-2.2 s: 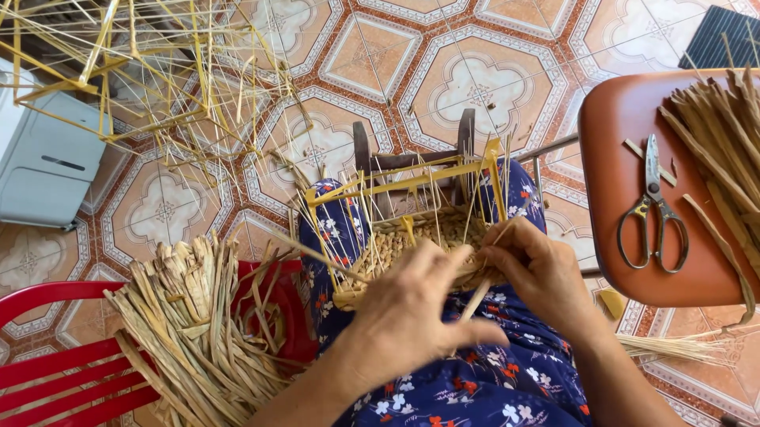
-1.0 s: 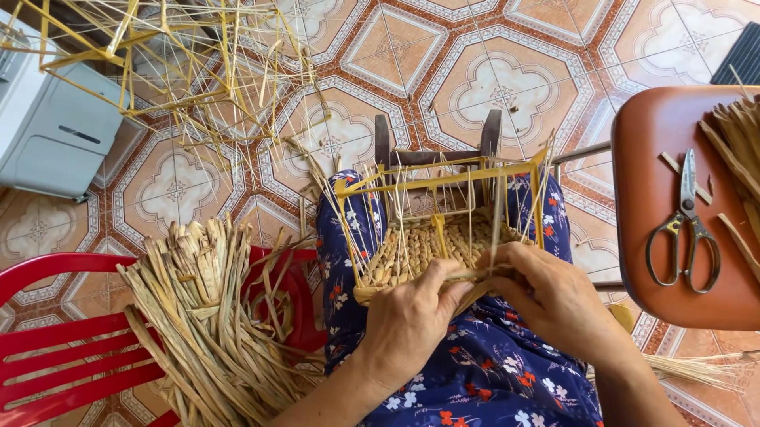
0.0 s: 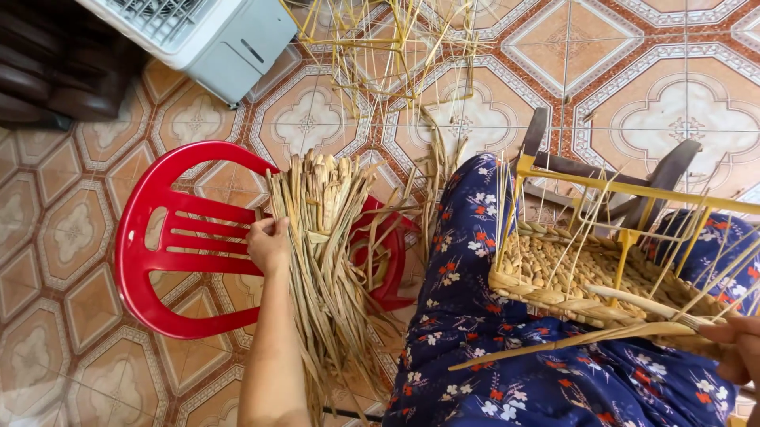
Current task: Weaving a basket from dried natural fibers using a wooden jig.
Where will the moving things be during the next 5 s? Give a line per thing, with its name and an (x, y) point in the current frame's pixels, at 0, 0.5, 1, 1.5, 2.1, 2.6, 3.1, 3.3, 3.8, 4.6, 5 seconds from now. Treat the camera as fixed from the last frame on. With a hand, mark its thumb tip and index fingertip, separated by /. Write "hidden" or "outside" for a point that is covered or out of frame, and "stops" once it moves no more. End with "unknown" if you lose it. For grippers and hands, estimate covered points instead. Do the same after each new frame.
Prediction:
partly woven basket on yellow frame: (617, 261) (601, 260) (596, 263) (599, 261) (600, 268) (600, 263) (610, 272) (606, 270) (608, 270) (601, 267) (613, 275)
long dried fiber strand: (271, 219) (259, 216) (232, 254) (272, 225) (255, 200) (371, 218) (482, 325) (474, 313) (466, 336) (497, 359) (548, 413)
left hand: (284, 221)/(273, 225) (263, 206)/(258, 206) (220, 187)/(218, 183) (275, 197)/(276, 193) (233, 148)/(226, 142) (401, 181)/(398, 114) (658, 345)/(662, 330) (649, 342)/(656, 319) (635, 365)/(654, 320) (603, 309)/(615, 278) (664, 370)/(660, 353)
right hand: (737, 332)/(718, 330) (719, 337)/(705, 333) (708, 342)/(701, 324) (711, 329)/(699, 324) (714, 346)/(704, 327) (689, 323)/(698, 289) (673, 351)/(686, 347) (675, 380)/(686, 369) (676, 325)/(677, 314) (637, 331)/(642, 317) (627, 323)/(631, 314)

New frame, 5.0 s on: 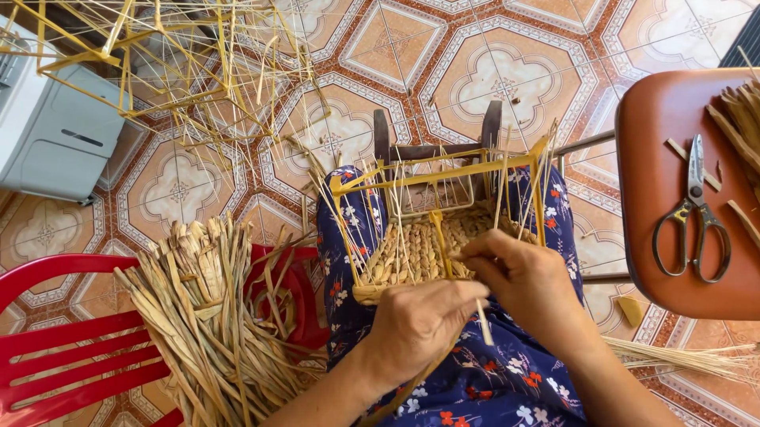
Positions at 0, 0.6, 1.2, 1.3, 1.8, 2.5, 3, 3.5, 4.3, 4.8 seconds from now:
partly woven basket on yellow frame: (439, 228) (443, 228) (443, 228) (444, 231) (454, 231) (444, 235) (440, 234) (436, 236) (440, 229) (447, 226)
long dried fiber strand: (427, 370) (459, 291) (317, 264) (328, 248) (451, 153) (486, 184) (451, 215) (447, 222) (332, 315) (326, 321)
left hand: (483, 293)/(480, 279) (435, 302)/(444, 267) (434, 300)/(426, 276) (448, 303)/(440, 296) (439, 261)/(438, 236) (400, 268)/(408, 266) (366, 273)/(373, 274) (377, 296)/(384, 288) (279, 330)/(283, 327) (316, 378)/(324, 390)
right hand: (473, 261)/(474, 253) (492, 260)/(489, 243) (462, 270)/(461, 249) (463, 267)/(468, 245) (478, 285)/(465, 261) (464, 274)/(470, 258) (549, 259)/(543, 249) (526, 260)/(521, 250) (531, 249)/(523, 243) (526, 251)/(519, 242)

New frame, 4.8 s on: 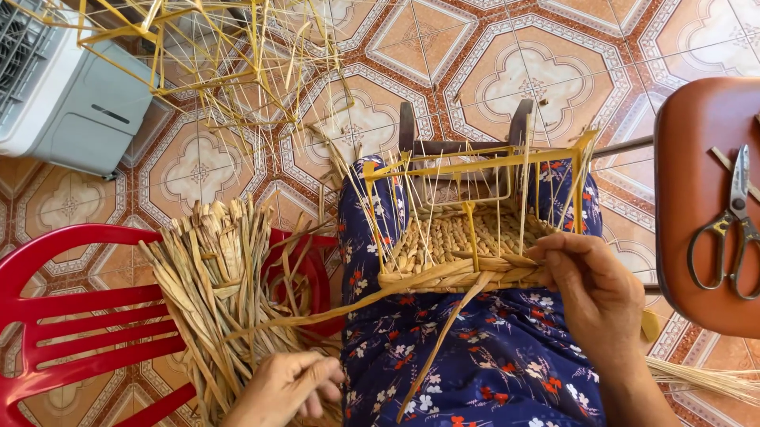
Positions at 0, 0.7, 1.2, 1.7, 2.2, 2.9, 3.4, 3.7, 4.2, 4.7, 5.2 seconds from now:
long dried fiber strand: (338, 311) (372, 310) (464, 271) (422, 324) (380, 323) (380, 323) (380, 323) (380, 323) (380, 323) (380, 323) hidden
dried fiber strands: hidden hidden hidden hidden hidden hidden hidden hidden (187, 284) (348, 296) (410, 298)
left hand: (325, 367)/(332, 380) (400, 259)/(420, 273) (470, 279)/(464, 274) (412, 289)/(400, 270) (241, 273)/(239, 265) (185, 273)/(192, 267) (218, 256)/(212, 260) (253, 270)/(251, 273) (206, 285)/(194, 289) (352, 324)/(352, 319) (378, 321)/(389, 320)
right hand: (555, 255)/(548, 245) (459, 281)/(451, 258) (476, 261)/(476, 256) (451, 275)/(448, 266) (513, 249)/(498, 228) (511, 244)/(498, 238) (515, 247)/(503, 241) (520, 248)/(507, 241) (518, 252)/(506, 244) (437, 281)/(426, 225) (449, 286)/(442, 235)

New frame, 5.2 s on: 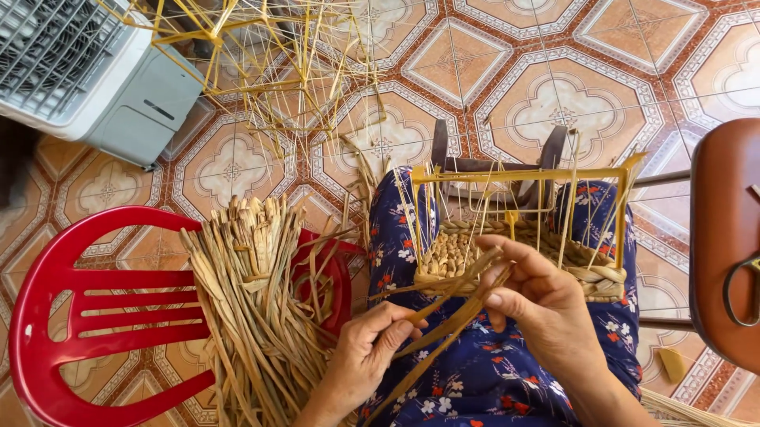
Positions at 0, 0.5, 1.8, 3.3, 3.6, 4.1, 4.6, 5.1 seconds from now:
dried fiber strands: (445, 302) (463, 285) (470, 281) (427, 280) (414, 234) (409, 247) (409, 285) (450, 278)
left hand: (410, 322)/(420, 323) (457, 305)/(456, 257) (473, 289)/(474, 270) (415, 284)/(418, 268) (443, 276)/(436, 292) (432, 259)/(451, 271) (394, 279)/(364, 220) (431, 290)/(433, 270)
right hand: (487, 293)/(483, 244) (464, 297)/(457, 280) (492, 283)/(496, 271) (457, 288)/(457, 274) (468, 271)/(471, 263) (471, 259)/(469, 253) (453, 263)/(465, 254) (482, 256)/(478, 250)

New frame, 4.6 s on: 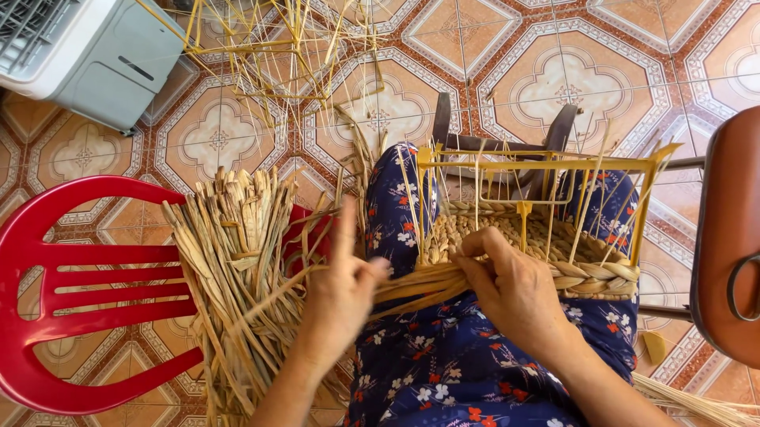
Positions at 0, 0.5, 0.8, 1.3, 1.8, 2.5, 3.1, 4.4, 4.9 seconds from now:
dried fiber strands: (410, 282) (454, 276) (428, 270) (411, 226) (410, 257) (424, 272) (386, 249) (402, 225) (389, 256)
left hand: (393, 274)/(363, 208) (432, 287)/(436, 267) (427, 284)/(427, 260) (439, 241)/(443, 238) (422, 261)/(389, 211) (422, 295)/(414, 288) (388, 279)/(372, 259) (403, 249)/(405, 244) (298, 260)/(314, 285)
right hand: (458, 260)/(471, 252) (490, 255)/(486, 248) (445, 275)/(445, 259) (466, 263)/(467, 256) (443, 266)/(436, 248) (445, 255)/(455, 250) (425, 271)/(429, 257) (487, 250)/(479, 232) (459, 265)/(453, 246)

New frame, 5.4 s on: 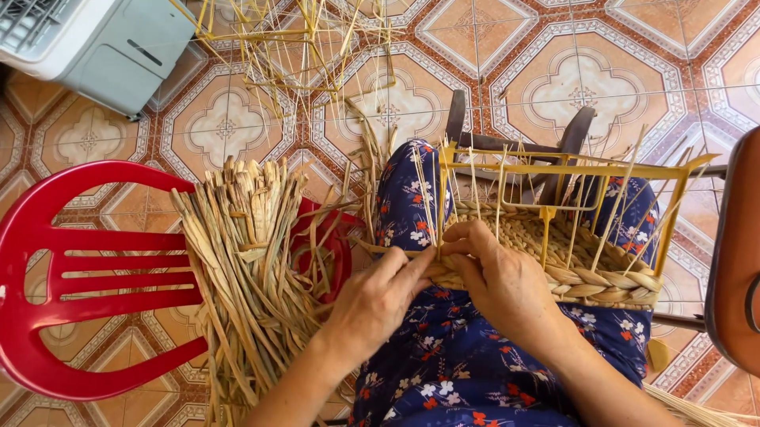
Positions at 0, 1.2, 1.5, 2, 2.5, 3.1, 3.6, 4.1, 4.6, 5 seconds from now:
partly woven basket on yellow frame: (549, 228) (493, 203) (489, 216) (497, 199) (487, 200) (496, 198) (486, 200) (492, 202) (487, 202) (498, 201)
dried fiber strands: (410, 255) (552, 294) (543, 294) (539, 275) (539, 258) (556, 236) (558, 251) (560, 253) (536, 178) (559, 211)
left hand: (430, 287)/(433, 245) (374, 194)/(385, 185) (388, 200)/(388, 188) (413, 191)/(404, 171) (565, 231)/(580, 240) (600, 224)/(615, 216) (551, 259)/(554, 239) (536, 263)/(554, 247) (553, 237)/(558, 230) (596, 264)/(597, 261)
right hand: (457, 257)/(456, 236) (654, 227)/(653, 218) (615, 261)/(606, 243) (598, 255)/(602, 231) (598, 249)/(598, 239) (604, 242)/(596, 235) (585, 253)/(585, 239) (644, 233)/(642, 225) (582, 241)/(585, 231) (575, 243)/(577, 234)

